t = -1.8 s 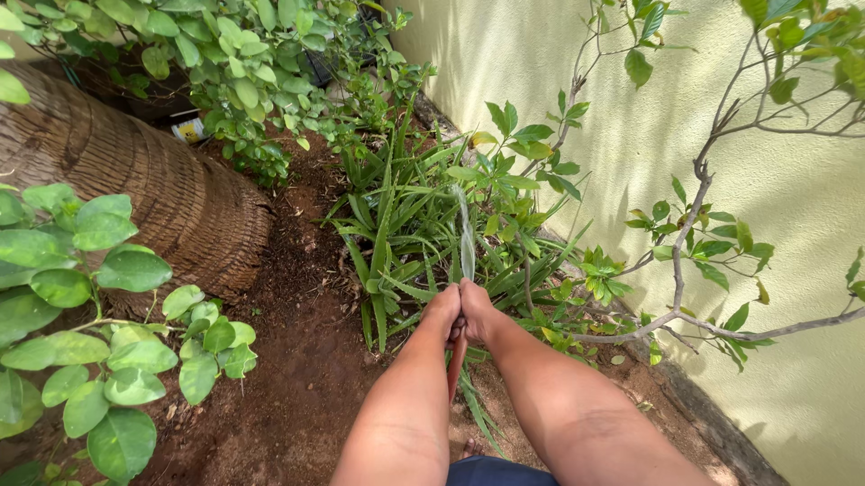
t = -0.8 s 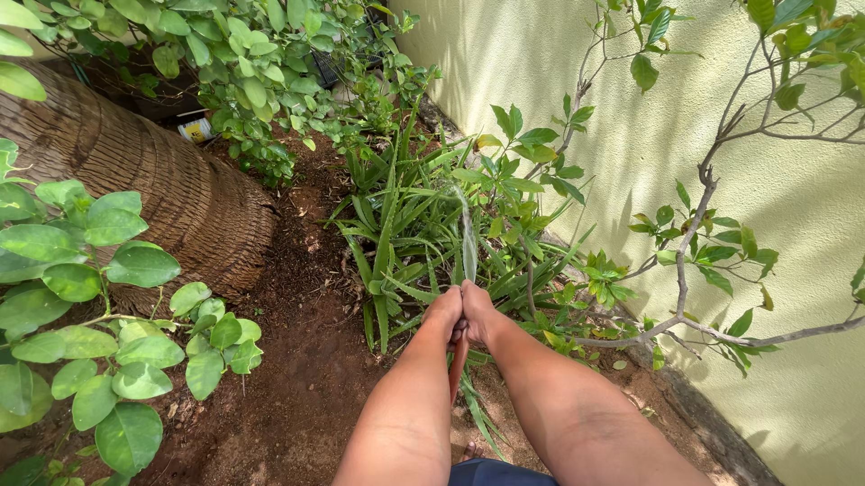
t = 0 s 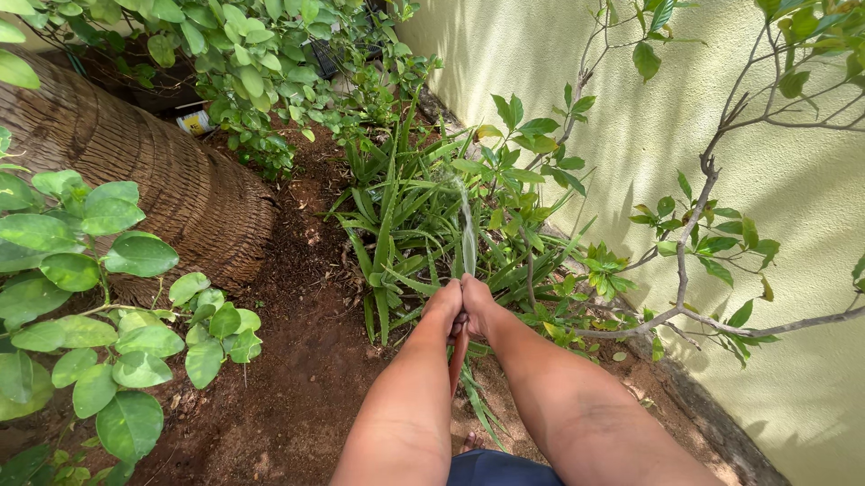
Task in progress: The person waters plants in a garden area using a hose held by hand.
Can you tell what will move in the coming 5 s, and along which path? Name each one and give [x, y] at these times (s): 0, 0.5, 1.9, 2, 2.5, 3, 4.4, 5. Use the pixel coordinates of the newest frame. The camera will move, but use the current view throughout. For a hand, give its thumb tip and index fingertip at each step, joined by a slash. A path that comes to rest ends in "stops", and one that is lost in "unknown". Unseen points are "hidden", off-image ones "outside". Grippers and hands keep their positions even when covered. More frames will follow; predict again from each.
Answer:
orange garden hose: [459, 348] [460, 350] [461, 352] [460, 353] [464, 356] [465, 370] [510, 425] [521, 408]
left hand: [455, 279]/[462, 308] [456, 282]/[462, 307] [456, 286]/[461, 309] [457, 286]/[462, 309] [459, 287]/[465, 313] [462, 302]/[465, 327] [525, 350]/[525, 384] [534, 337]/[541, 363]
right hand: [461, 277]/[456, 295] [461, 278]/[456, 294] [463, 279]/[457, 299] [462, 281]/[457, 300] [463, 285]/[462, 303] [466, 295]/[461, 318] [536, 351]/[522, 367] [540, 340]/[533, 352]

